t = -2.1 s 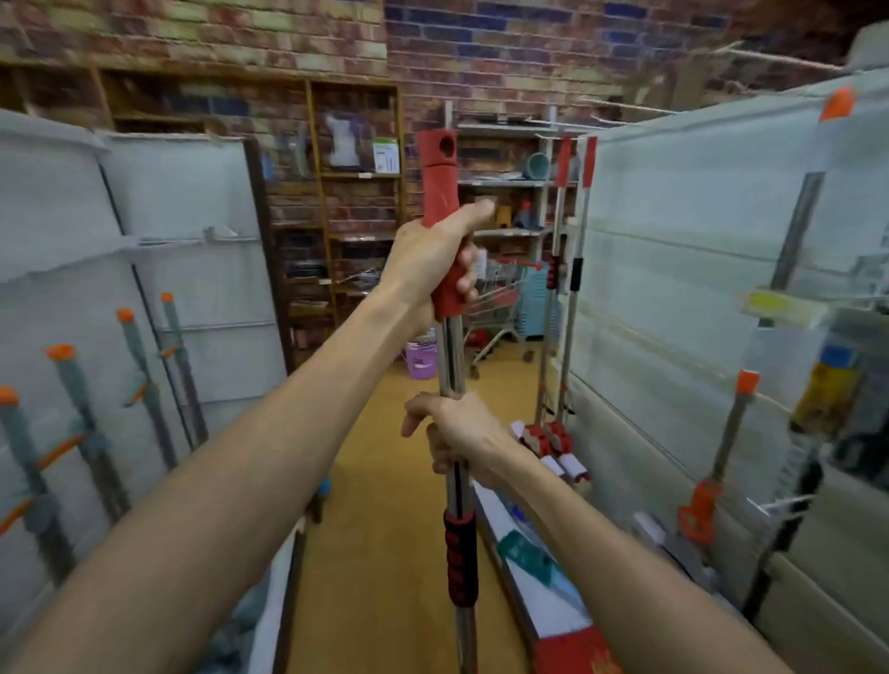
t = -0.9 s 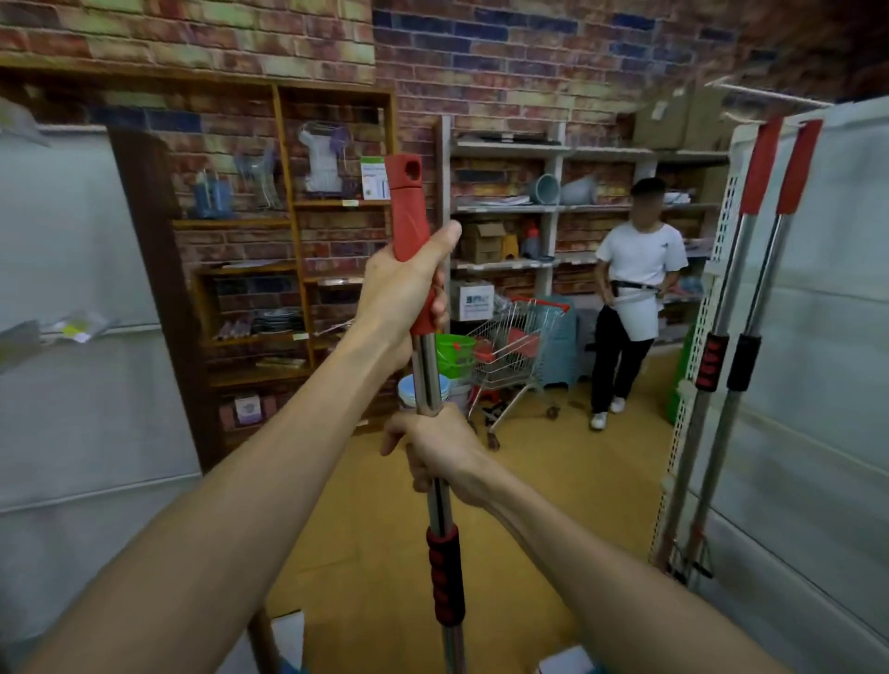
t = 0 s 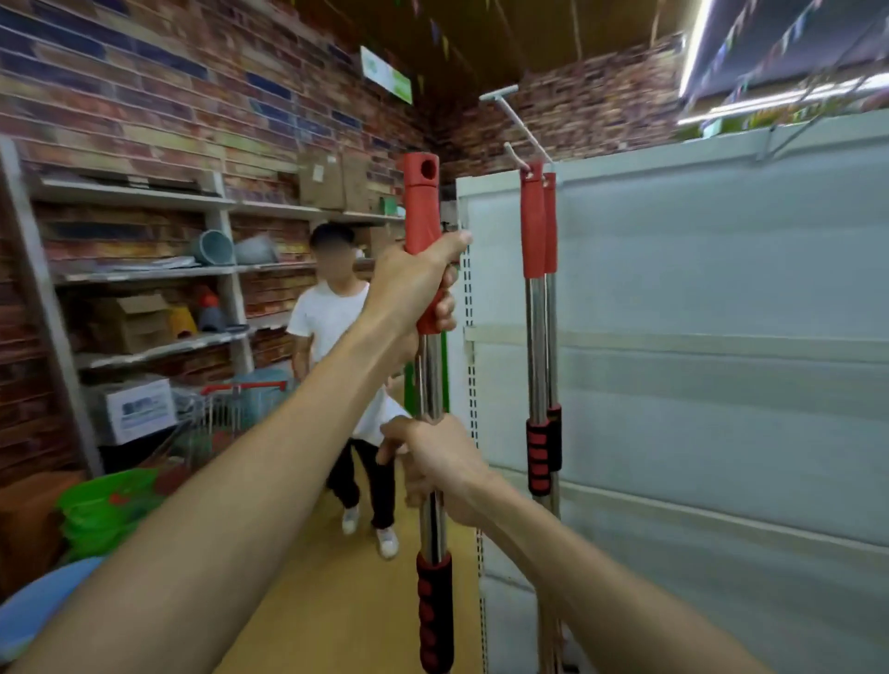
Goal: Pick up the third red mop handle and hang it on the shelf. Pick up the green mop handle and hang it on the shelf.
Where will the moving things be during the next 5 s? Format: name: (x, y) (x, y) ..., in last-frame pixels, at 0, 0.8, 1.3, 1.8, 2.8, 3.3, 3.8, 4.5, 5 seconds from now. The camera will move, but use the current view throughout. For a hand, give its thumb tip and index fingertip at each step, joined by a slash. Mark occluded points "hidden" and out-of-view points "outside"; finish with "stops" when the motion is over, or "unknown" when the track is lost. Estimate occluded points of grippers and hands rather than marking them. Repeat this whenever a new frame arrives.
red-handled steel mop: (435, 611) (491, 473) (504, 471) (516, 462) (521, 455) hidden hidden hidden hidden
left hand: (469, 237)/(448, 257) (553, 202)/(529, 217) (558, 210)/(537, 226) (562, 212)/(543, 231) unknown
right hand: (384, 434)/(384, 459) (488, 351)/(480, 368) (497, 355)/(491, 370) (502, 352)/(499, 368) (526, 365)/(524, 374) (873, 634)/(860, 636) unknown

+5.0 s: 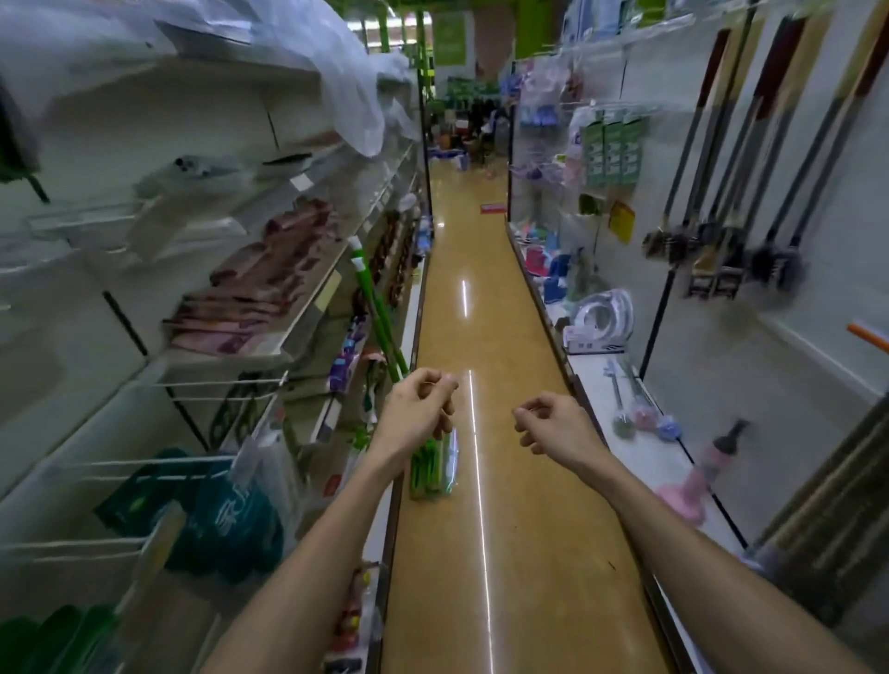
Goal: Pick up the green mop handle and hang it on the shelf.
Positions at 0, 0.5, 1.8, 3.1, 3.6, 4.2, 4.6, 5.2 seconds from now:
green-handled steel mop: (397, 354) (397, 354) (408, 370) (422, 337) (376, 357) (325, 445) (360, 620) outside
left hand: (450, 378)/(453, 391) (428, 282)/(429, 291) (394, 238)/(381, 232) (402, 138)/(398, 148) (372, 131)/(369, 141) (330, 111)/(340, 121) (402, 97)/(448, 126) unknown
right hand: (519, 409)/(515, 414) (466, 304)/(465, 308) (408, 247)/(408, 250) (393, 227)/(400, 221) (373, 230)/(381, 221) (362, 264)/(380, 252) (494, 356)/(494, 338) outside

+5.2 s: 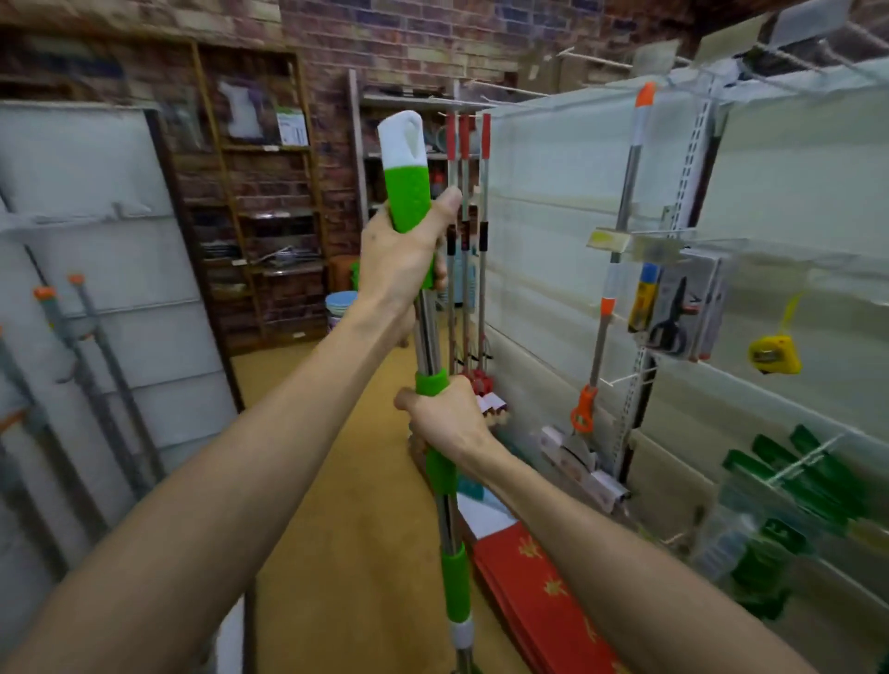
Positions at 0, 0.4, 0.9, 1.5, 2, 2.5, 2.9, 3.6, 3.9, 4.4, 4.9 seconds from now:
green-handled steel mop: (447, 521) (389, 397) (350, 331) (379, 266) (429, 238) (455, 224) (463, 225) (494, 225) (502, 226) (502, 224) (490, 225)
left hand: (456, 194)/(434, 220) (369, 159)/(357, 183) (322, 163)/(314, 178) (381, 132)/(374, 145) (450, 124)/(445, 128) (490, 123)/(482, 125) (503, 128)/(499, 130) (536, 134)/(529, 136) (545, 134)/(537, 137) (524, 139)/(524, 143) (520, 204)/(514, 213)
right hand: (399, 403)/(416, 408) (343, 319)/(353, 317) (314, 276)/(319, 276) (367, 213)/(370, 223) (438, 197)/(435, 202) (480, 190)/(476, 195) (491, 195)/(488, 198) (517, 197)/(515, 200) (524, 198)/(522, 201) (518, 209)/(527, 211) (504, 265)/(506, 270)

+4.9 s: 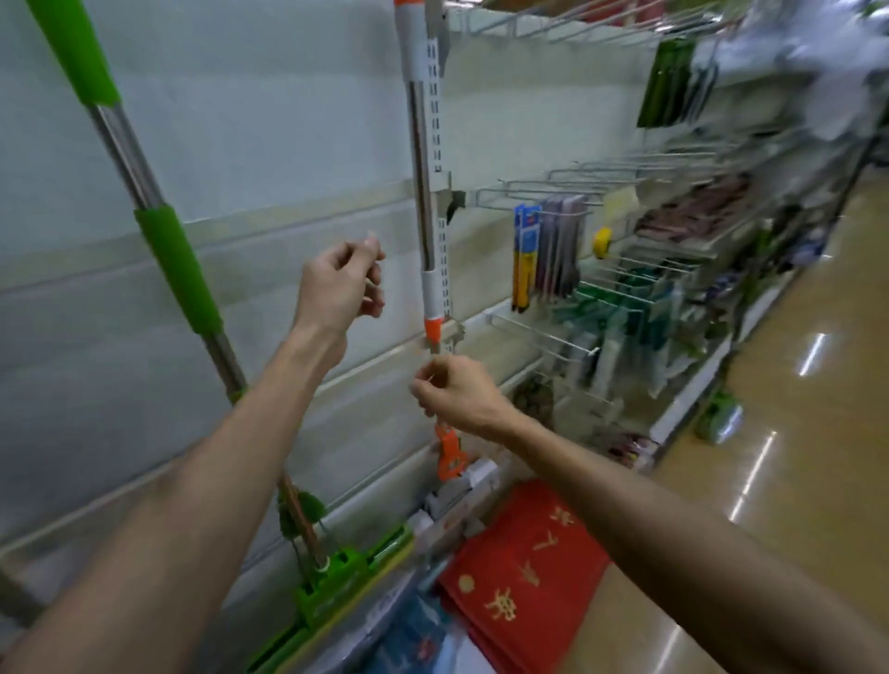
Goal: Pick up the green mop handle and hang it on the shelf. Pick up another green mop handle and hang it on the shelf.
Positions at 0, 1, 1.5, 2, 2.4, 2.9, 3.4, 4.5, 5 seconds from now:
green-handled steel mop: hidden (737, 338) (737, 338) (737, 338) (737, 338) (729, 336) (727, 349) (771, 294) (734, 305)
left hand: (373, 235)/(382, 260) (882, 232)/(887, 251) (853, 200)/(850, 214) (849, 198)/(847, 208) (832, 198)/(831, 204) (784, 231)/(776, 237) (789, 234)/(779, 242) (872, 117)/(868, 123) (841, 123)/(850, 126)
right hand: (416, 383)/(418, 390) outside (876, 254)/(873, 256) (869, 240)/(868, 241) (864, 221)/(861, 224) (824, 223)/(819, 227) (821, 227)/(819, 229) (826, 192)/(844, 185) (824, 197)/(839, 192)

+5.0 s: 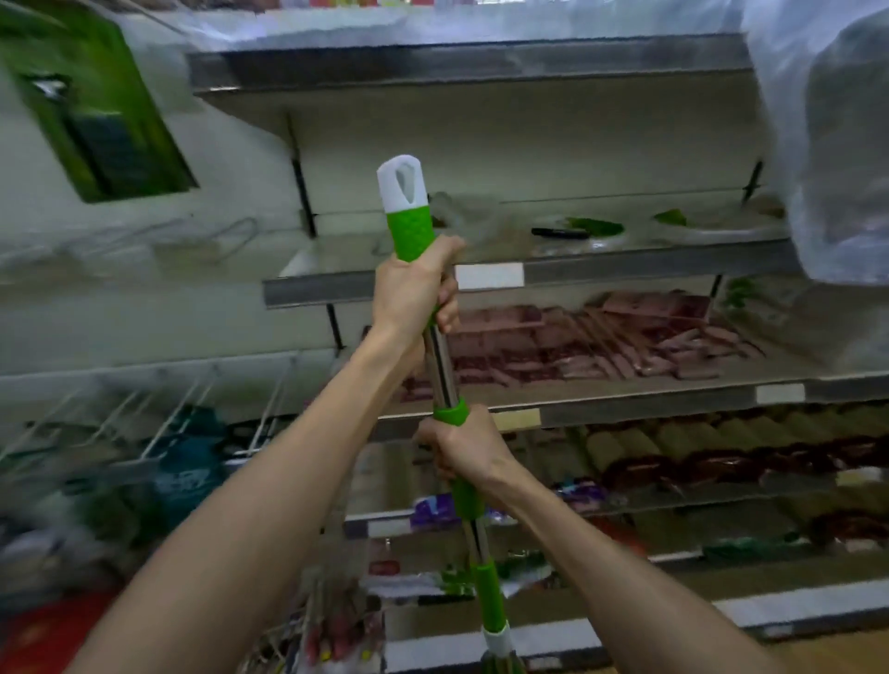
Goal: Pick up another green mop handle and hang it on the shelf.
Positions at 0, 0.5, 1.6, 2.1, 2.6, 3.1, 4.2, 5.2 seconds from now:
green-handled steel mop: (476, 539) (100, 667) outside hidden outside outside outside outside
left hand: (463, 249)/(442, 269) outside unknown
right hand: (419, 435)/(436, 440) outside unknown

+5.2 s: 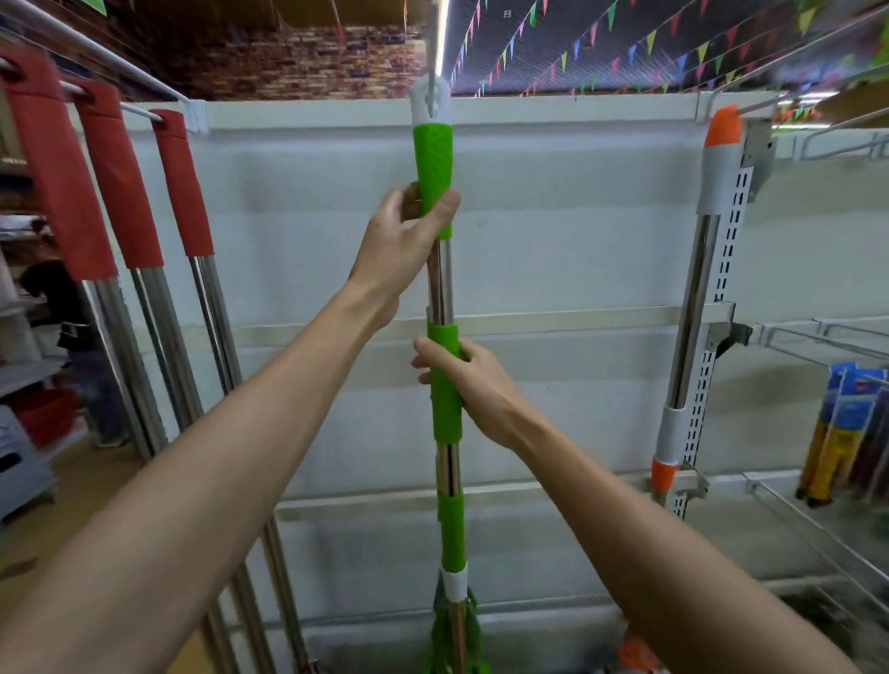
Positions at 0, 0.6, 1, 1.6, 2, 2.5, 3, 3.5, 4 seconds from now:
left hand: (456, 191)/(440, 196) (363, 417)/(371, 416) (414, 501)/(411, 494) (455, 531)/(441, 498) (460, 529)/(447, 497) (466, 545)/(451, 521) (430, 508)/(423, 488) (235, 582)/(239, 570) (280, 572)/(219, 562)
right hand: (414, 340)/(416, 352) (506, 383)/(492, 393) (498, 386)/(488, 392) (434, 361)/(426, 343) (451, 327)/(448, 323) (441, 335)/(433, 319) (468, 291)/(479, 295) (288, 348)/(288, 355) (179, 376)/(178, 349)

